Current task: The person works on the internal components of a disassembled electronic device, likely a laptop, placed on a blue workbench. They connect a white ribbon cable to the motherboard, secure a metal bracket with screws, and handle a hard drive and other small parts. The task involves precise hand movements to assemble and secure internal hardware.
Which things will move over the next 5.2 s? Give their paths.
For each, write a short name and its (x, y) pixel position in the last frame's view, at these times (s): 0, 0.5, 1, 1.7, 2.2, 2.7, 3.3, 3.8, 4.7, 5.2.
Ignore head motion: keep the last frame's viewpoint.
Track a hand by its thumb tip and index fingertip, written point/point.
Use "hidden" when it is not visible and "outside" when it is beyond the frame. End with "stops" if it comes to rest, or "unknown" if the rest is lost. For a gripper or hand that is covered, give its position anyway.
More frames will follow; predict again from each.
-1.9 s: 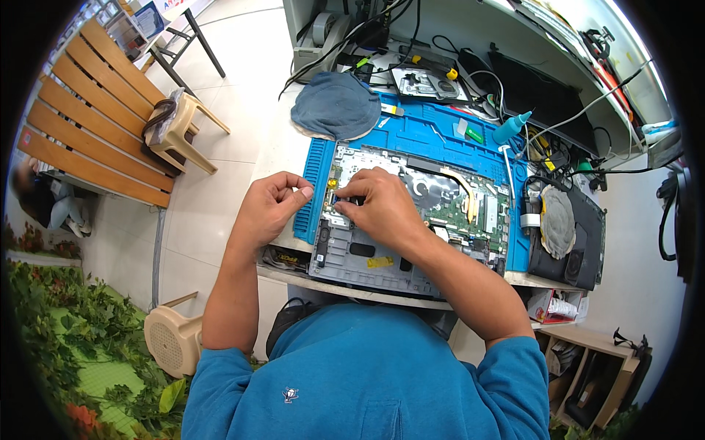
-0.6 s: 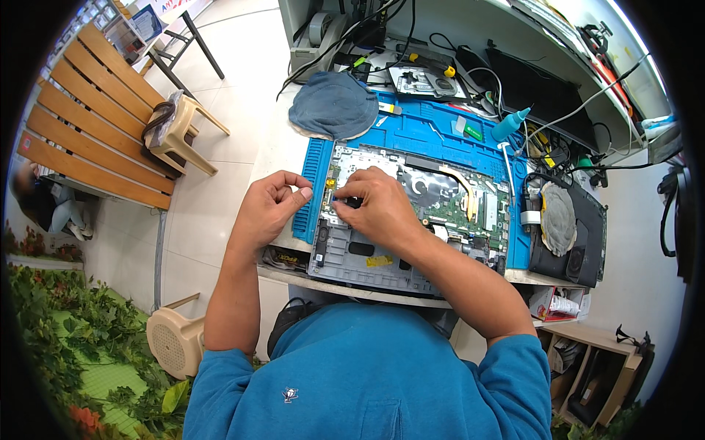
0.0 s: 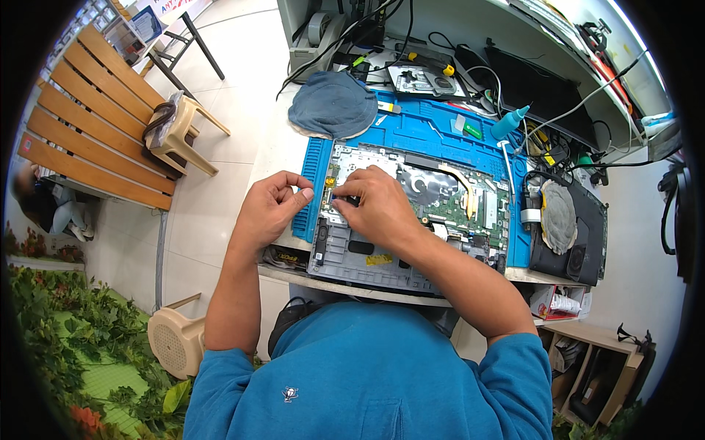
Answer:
black flat ribbon cable: (349, 201) (349, 201) (349, 201) (348, 203) (348, 203) (348, 203) (345, 201) (335, 205) (334, 206) (337, 213)
right hand: (335, 205)/(337, 197) (337, 203)/(337, 198) (336, 203)/(335, 199) (336, 206)/(337, 198) (335, 205)/(333, 198) (335, 202)/(333, 196) (344, 201)/(335, 196) (349, 209)/(334, 202) (339, 212)/(331, 202) (335, 219)/(332, 212)

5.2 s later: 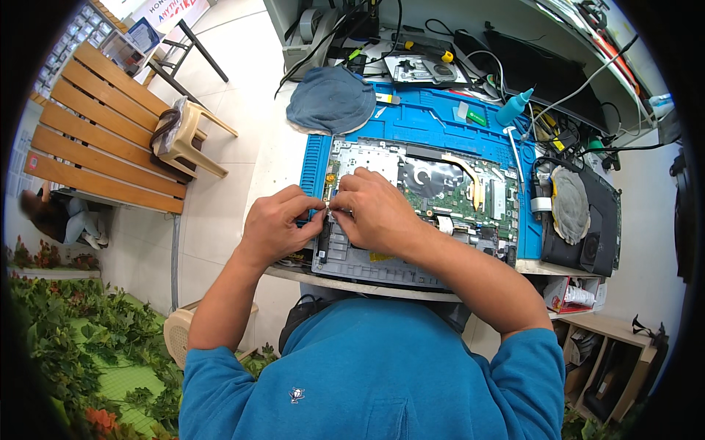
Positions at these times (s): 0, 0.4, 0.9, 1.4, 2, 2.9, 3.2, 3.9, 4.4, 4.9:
black flat ribbon cable: (340, 209) (338, 209) (336, 205) (339, 202) (341, 201) (341, 202) (340, 202) (340, 200) (349, 197) (349, 197)
left hand: (321, 215)/(319, 207) (322, 213)/(322, 204) (324, 213)/(321, 205) (325, 211)/(318, 207) (323, 211)/(317, 205) (324, 210)/(322, 203) (322, 210)/(321, 203) (306, 196)/(311, 186) (322, 192)/(334, 181) (319, 181)/(329, 169)
right hand: (338, 216)/(336, 208) (340, 217)/(335, 210) (349, 216)/(340, 210) (348, 210)/(340, 207) (349, 212)/(338, 207) (346, 211)/(338, 208) (347, 211)/(340, 209) (347, 211)/(337, 204) (355, 201)/(350, 189) (345, 198)/(344, 178)

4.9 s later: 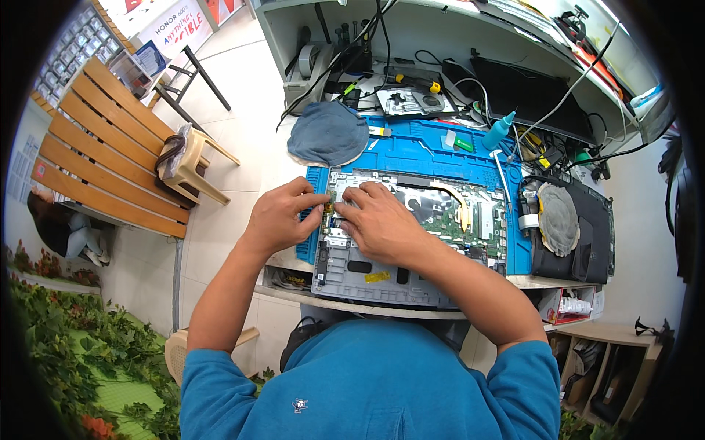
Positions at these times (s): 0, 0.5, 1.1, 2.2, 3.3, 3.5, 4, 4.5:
left hand: (317, 210)/(326, 199) (313, 208)/(322, 202) (311, 215)/(322, 212) (308, 219)/(324, 212) (304, 231)/(325, 224) (305, 231)/(325, 225) (301, 225)/(320, 215) (287, 200)/(299, 192)
right hand: (341, 226)/(340, 207) (342, 226)/(337, 205) (351, 220)/(335, 206) (357, 214)/(331, 201) (360, 210)/(329, 201) (361, 211)/(329, 201) (356, 212)/(327, 194) (512, 266)/(514, 244)

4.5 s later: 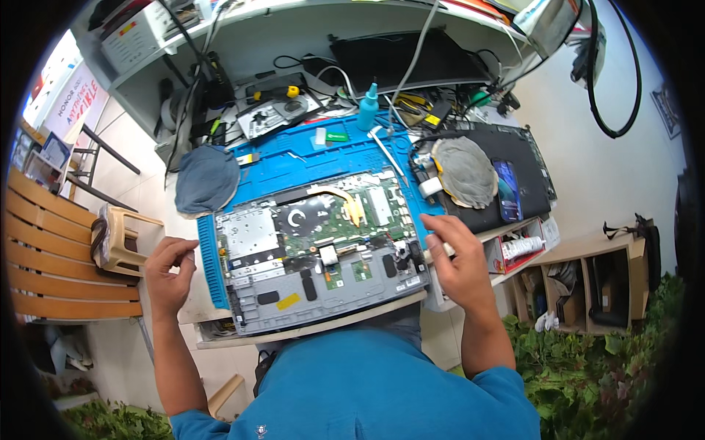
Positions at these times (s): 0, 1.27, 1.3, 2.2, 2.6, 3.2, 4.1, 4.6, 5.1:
left hand: (190, 256)/(197, 245) (326, 299)/(331, 257) (327, 299)/(331, 257) (288, 275)/(310, 246) (254, 273)/(266, 245) (224, 284)/(226, 254) (262, 111)/(263, 105) (260, 127)/(259, 108) (267, 120)/(264, 109)
right hand: (423, 242)/(417, 219) (374, 271)/(354, 253) (373, 271)/(354, 253) (367, 281)/(342, 265) (353, 272)/(334, 255) (344, 298)/(331, 269) (438, 271)/(444, 254) (439, 273)/(444, 259) (431, 271)/(434, 257)

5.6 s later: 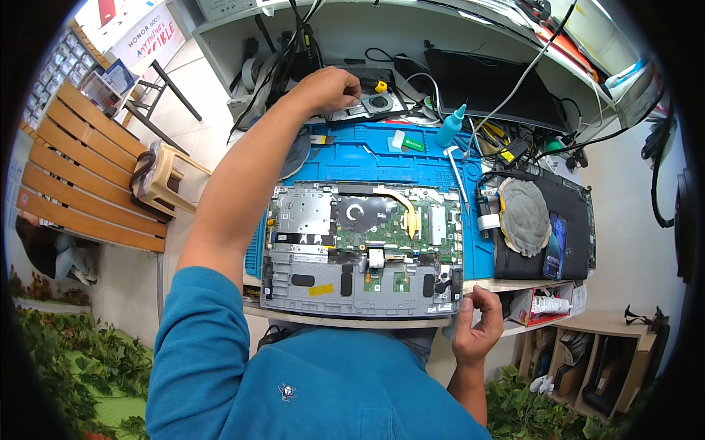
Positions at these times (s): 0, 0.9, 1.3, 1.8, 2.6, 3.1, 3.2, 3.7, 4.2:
thin metal bracket with clear film and black tape: (350, 107) (356, 94) (356, 93) (359, 81) (350, 105) (347, 110) (348, 114) (338, 149) (330, 175)
hard drive with white label: (363, 108) (363, 108) (353, 110) (350, 110) (347, 113) stops
black laptop cooling fan: (377, 102) (377, 102) (377, 102) (377, 102) hidden hidden hidden hidden (358, 214)
left hand: (352, 103)/(352, 97) (344, 95)/(342, 88) (341, 94)/(339, 88) (338, 81)/(338, 80) (337, 102)/(336, 92) (338, 112)/(334, 111) (338, 117)/(335, 115) (320, 126)/(325, 121) (337, 157)/(334, 147)
right hand: (465, 301)/(474, 289) (413, 207)/(411, 182) (355, 145)/(349, 126) (354, 143)/(347, 126) (363, 110)/(369, 109) (341, 121)/(369, 95) (340, 121)/(356, 103) (356, 110)/(354, 116) (337, 127)/(333, 136)

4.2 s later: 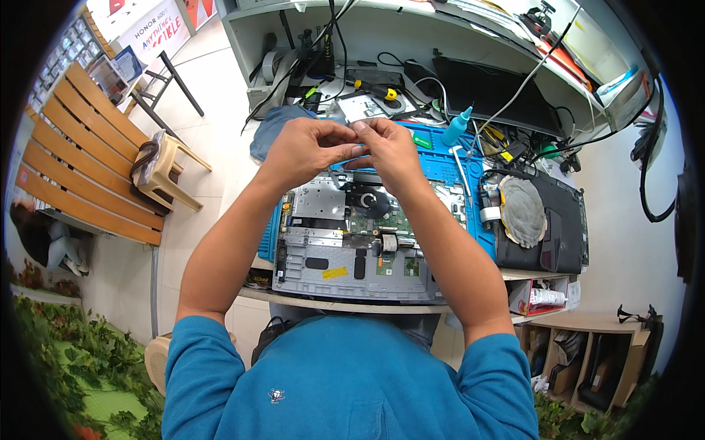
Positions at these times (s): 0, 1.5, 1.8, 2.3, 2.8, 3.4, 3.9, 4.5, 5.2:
thin metal bracket with clear film and black tape: (347, 163) (322, 210) stops
black laptop cooling fan: (371, 201) (366, 239) (366, 239) (366, 239) (366, 239) (366, 239) (366, 239) hidden hidden
left hand: (355, 147)/(351, 138) (305, 205)/(299, 169) (306, 203)/(302, 168) (304, 205)/(303, 169) (304, 207)/(303, 169) (305, 206)/(305, 169) (306, 207)/(307, 168) (305, 207)/(302, 167) (306, 208)/(301, 171)
right hand: (354, 119)/(349, 128) (336, 196)/(345, 162) (336, 196)/(342, 166) (334, 201)/(336, 176) (338, 197)/(340, 174) (337, 195)/(340, 176) (339, 199)/(341, 184) (341, 217)/(348, 201) (340, 217)/(345, 189)

